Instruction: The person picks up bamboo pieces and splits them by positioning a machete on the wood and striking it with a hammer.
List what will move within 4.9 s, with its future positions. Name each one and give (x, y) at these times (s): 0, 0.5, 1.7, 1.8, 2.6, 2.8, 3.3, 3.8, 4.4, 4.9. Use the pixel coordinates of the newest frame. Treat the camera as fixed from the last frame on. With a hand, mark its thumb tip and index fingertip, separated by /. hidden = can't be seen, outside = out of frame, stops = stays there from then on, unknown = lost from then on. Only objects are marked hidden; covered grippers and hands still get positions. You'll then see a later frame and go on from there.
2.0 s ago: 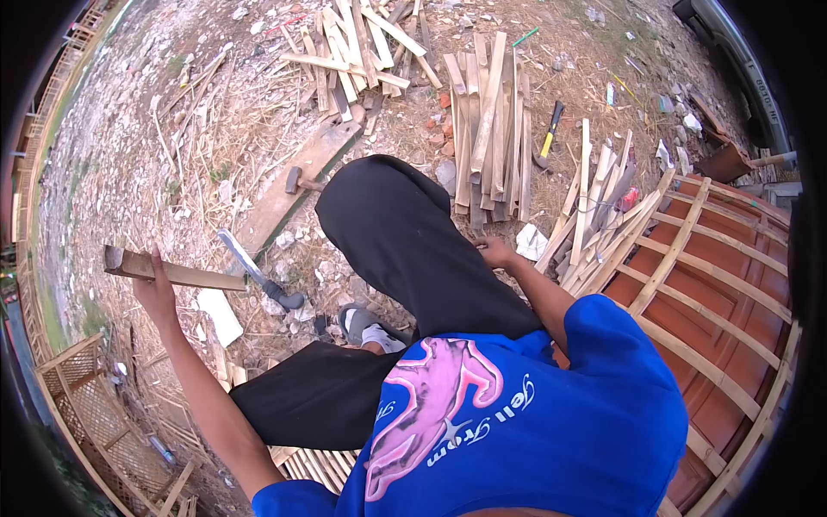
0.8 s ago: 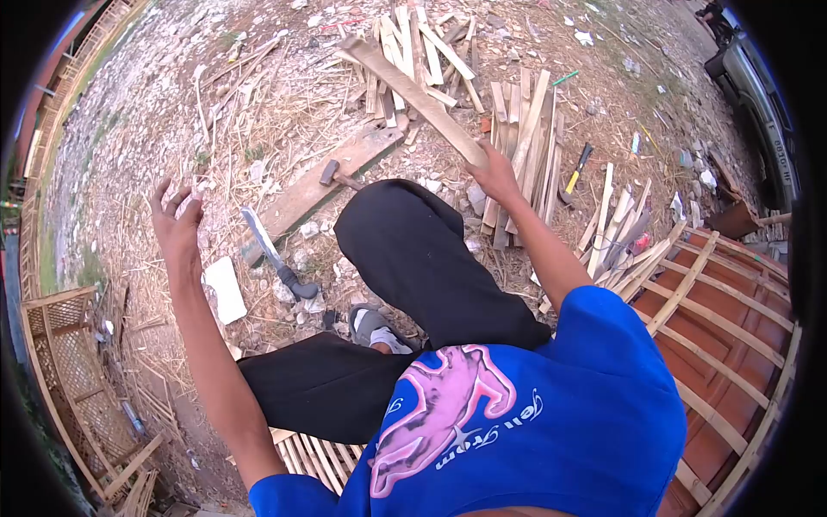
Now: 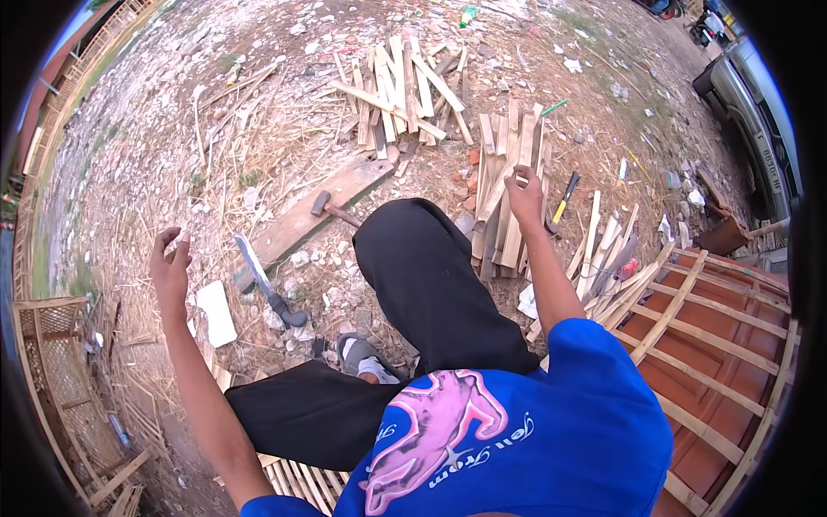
wide brown half-round bamboo piece: (216, 450) (216, 450) (216, 450) (216, 450) (216, 450) (216, 451) (214, 447) (178, 427) (143, 356) (190, 258)
left hand: (184, 236)/(178, 231) (127, 328)/(123, 322) (239, 391)/(245, 386) (228, 396)/(233, 392) (248, 450)/(242, 452) (248, 449)/(244, 447) (216, 449)/(215, 456) (151, 455)/(154, 457) (93, 381)/(92, 370) (113, 270)/(110, 262)
right hand: (507, 179)/(516, 168) (317, 171)/(309, 150) (343, 246)/(322, 229) (343, 245)/(321, 230) (397, 221)/(384, 208) (418, 220)/(404, 208) (372, 231)/(363, 216) (93, 292)/(89, 277) (48, 302)/(46, 274) (104, 285)/(109, 234)

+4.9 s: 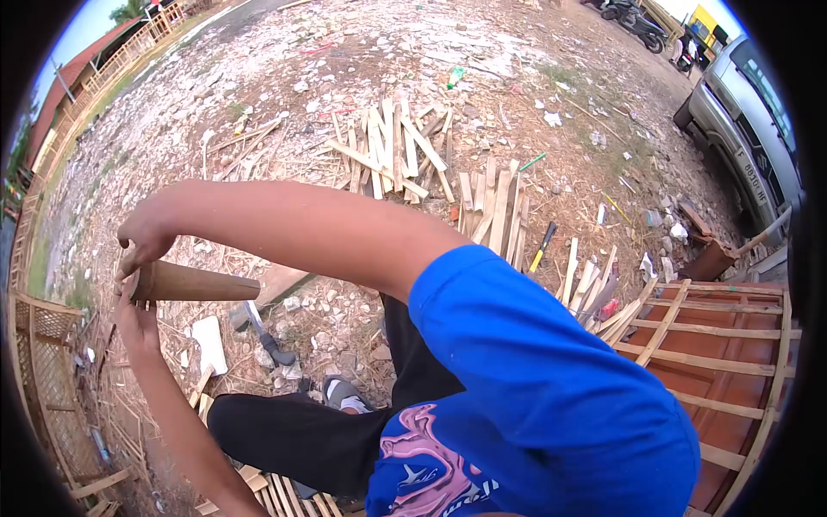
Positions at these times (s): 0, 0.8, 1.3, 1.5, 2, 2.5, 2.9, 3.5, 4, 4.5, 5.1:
wide brown half-round bamboo piece: (194, 284) (240, 263) (227, 246) (222, 248) (218, 244) (230, 234) (235, 233) (231, 234) (224, 242) (213, 261) (204, 255)
left hand: (129, 277)/(125, 271) (181, 241)/(184, 241) (186, 238)/(180, 240) (186, 234)/(182, 236) (188, 222)/(187, 227) (195, 222)/(194, 225) (201, 222)/(199, 223) (207, 224)/(205, 225) (207, 233)/(204, 233) (187, 253)/(187, 256) (186, 249)/(185, 249)
right hand: (125, 282)/(132, 244) (218, 259)/(211, 233) (267, 257)/(264, 237) (320, 277)/(314, 265) (285, 346)/outside (502, 235)/outside (509, 177)/outside (381, 141)/outside (251, 75)/(253, 22) (369, 283)/(368, 272) (319, 320)/(318, 306)

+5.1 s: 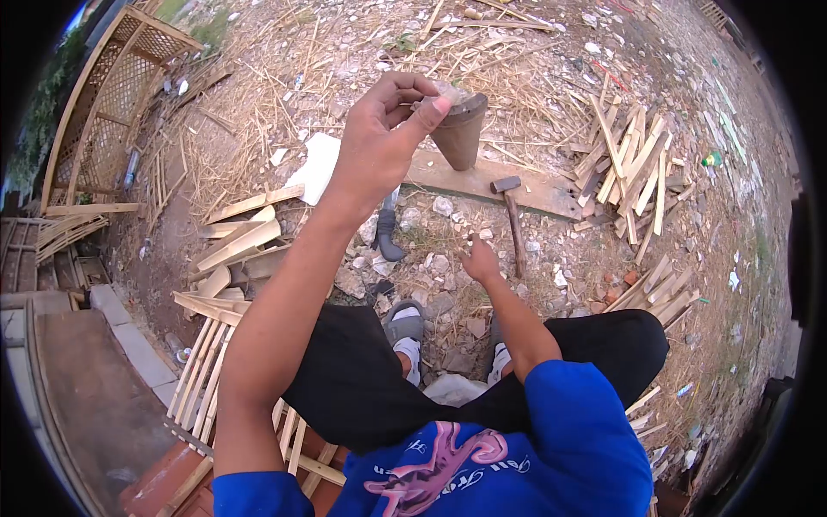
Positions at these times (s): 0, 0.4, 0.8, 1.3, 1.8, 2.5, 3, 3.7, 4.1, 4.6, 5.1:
wide brown half-round bamboo piece: (457, 129) (492, 115) (500, 114) (475, 143) (469, 166) (465, 152) (486, 163) (505, 173) (484, 174) (512, 167) (483, 171)
machete with black handle: (389, 209) (389, 220) (406, 194) (484, 268) (605, 382) (519, 150) (524, 156) (549, 168) (524, 158) (563, 179) (511, 152)
left hand: (447, 101)/(435, 93) (471, 106)/(459, 106) (479, 96)/(463, 101) (445, 75)/(435, 89) (470, 91)/(470, 102) (476, 80)/(463, 81) (492, 102)/(478, 90) (508, 79)/(479, 61) (484, 92)/(476, 89) (529, 74)/(508, 36) (480, 89)/(476, 82)
right hand: (458, 253)/(469, 238) (379, 250)/(402, 220) (397, 244)/(420, 221) (500, 318)/(505, 317) (538, 435)/(548, 419) (500, 267)/(522, 246) (497, 277)/(516, 255) (503, 284)/(524, 266) (489, 275)/(505, 256) (496, 292)/(516, 275) (483, 266)/(497, 253)

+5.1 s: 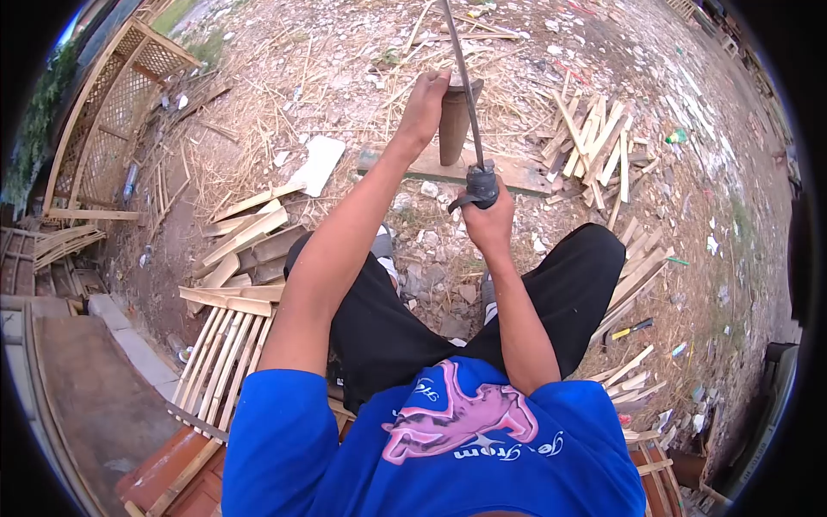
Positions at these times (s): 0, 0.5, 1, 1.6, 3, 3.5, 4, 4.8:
wide brown half-round bamboo piece: (455, 121) (460, 75) (447, 118) (463, 124) (468, 133) (447, 113) (457, 111) (466, 95)
machete with black handle: (470, 106) (507, 100) (462, 135) (500, 114) (492, 117) (451, 115) (443, 93) (462, 90)
left hand: (447, 68)/(446, 70) (445, 35)/(443, 17) (430, 106)/(419, 93) (487, 109)/(467, 101) (478, 120)/(463, 100) (427, 113)/(404, 89) (457, 167)/(446, 158) (450, 153)/(432, 141)
right hand: (463, 192)/(472, 183) (478, 174)/(490, 161) (461, 206)/(472, 193) (480, 200)/(496, 192) (471, 203)/(487, 185) (440, 196)/(474, 170) (457, 201)/(471, 173) (490, 216)/(506, 206)

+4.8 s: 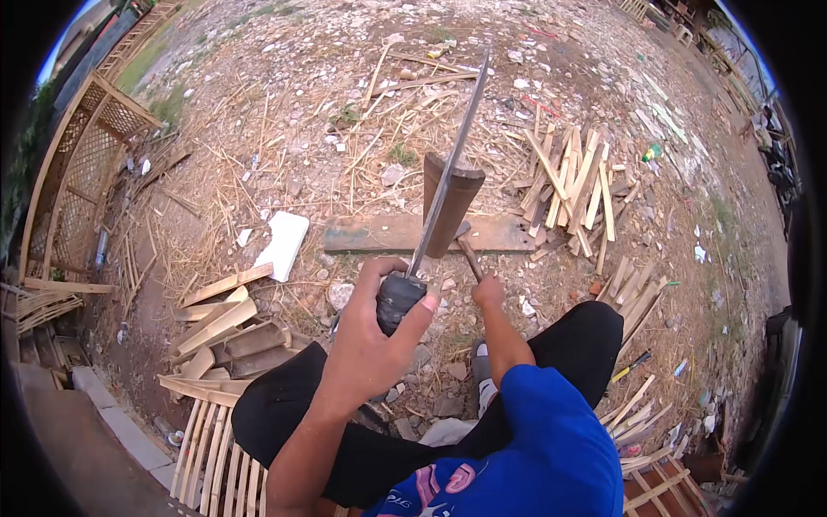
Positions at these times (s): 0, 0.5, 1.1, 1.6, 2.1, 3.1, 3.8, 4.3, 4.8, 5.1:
wide brown half-round bamboo piece: (446, 204) (448, 228) (425, 253) (426, 251) (424, 245) (428, 243) (420, 239) (423, 232) stops
machete with black handle: (439, 196) (429, 186) (418, 209) (415, 223) (414, 229) (424, 224) (429, 228) (421, 225) (420, 220) (423, 228)
small sledgehammer with wooden handle: (470, 256) (483, 247) (595, 181) (488, 189) (503, 203) (721, 190) (608, 136) (674, 145) (536, 169) (666, 153)
left hand: (431, 299)/(405, 273) (414, 294)/(389, 260) (415, 291)/(391, 268) (420, 294)/(391, 269) (418, 291)/(392, 268) (426, 299)/(398, 284) (429, 300)/(402, 285) (426, 293)/(395, 282) stops
right hand: (474, 289)/(489, 274) (501, 260)/(505, 256) (601, 227)/(608, 226) (516, 238)/(532, 246) (539, 236)/(545, 248) (712, 103)/(656, 146) (623, 170)/(619, 218) (691, 164)/(656, 204) (566, 199)/(573, 226) (666, 171)/(608, 188)

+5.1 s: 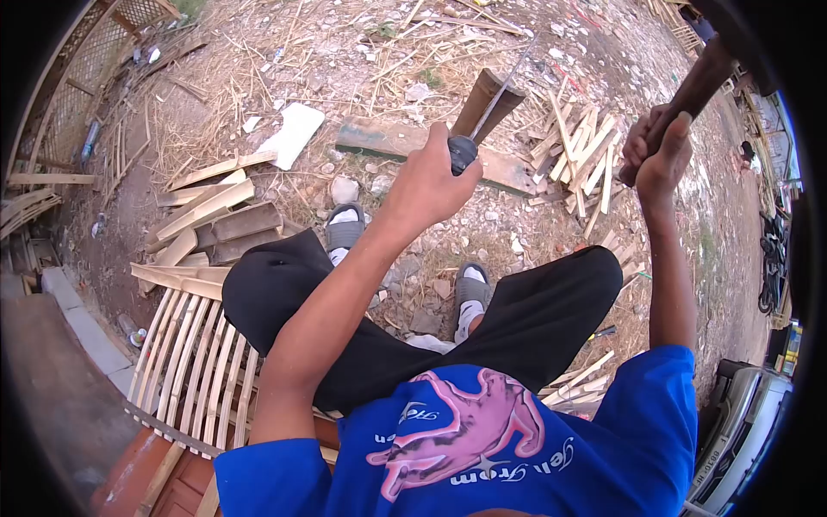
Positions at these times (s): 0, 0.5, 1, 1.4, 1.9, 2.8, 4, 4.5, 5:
wide brown half-round bamboo piece: (486, 110) (484, 112) (484, 115) (483, 113) (490, 110) (487, 111) (506, 134) (516, 155) (505, 152)
machete with black handle: (488, 110) (486, 112) (485, 118) (481, 118) (485, 122) (476, 130) (509, 151) (494, 184) (487, 180)
small sledgehammer with wooden handle: (691, 97) (662, 67) (579, 107) (551, 118) (646, 95) (530, 154) (509, 197) stops
left hand: (475, 166)/(449, 153) (472, 169)/(446, 155) (473, 172)/(447, 159) (469, 168)/(443, 156) (477, 169)/(451, 157) (469, 175)/(445, 166) (507, 192)/(486, 185) (516, 146)/(517, 113) (509, 117)/(498, 107)
right hand: (687, 117)/(644, 122) (671, 98)/(650, 122) (589, 135)/(596, 164) (561, 142)/(571, 167) (643, 132)/(621, 155) (540, 193)/(546, 207) (474, 217)/(475, 204) (475, 235)/(477, 218) (478, 234)/(485, 214)

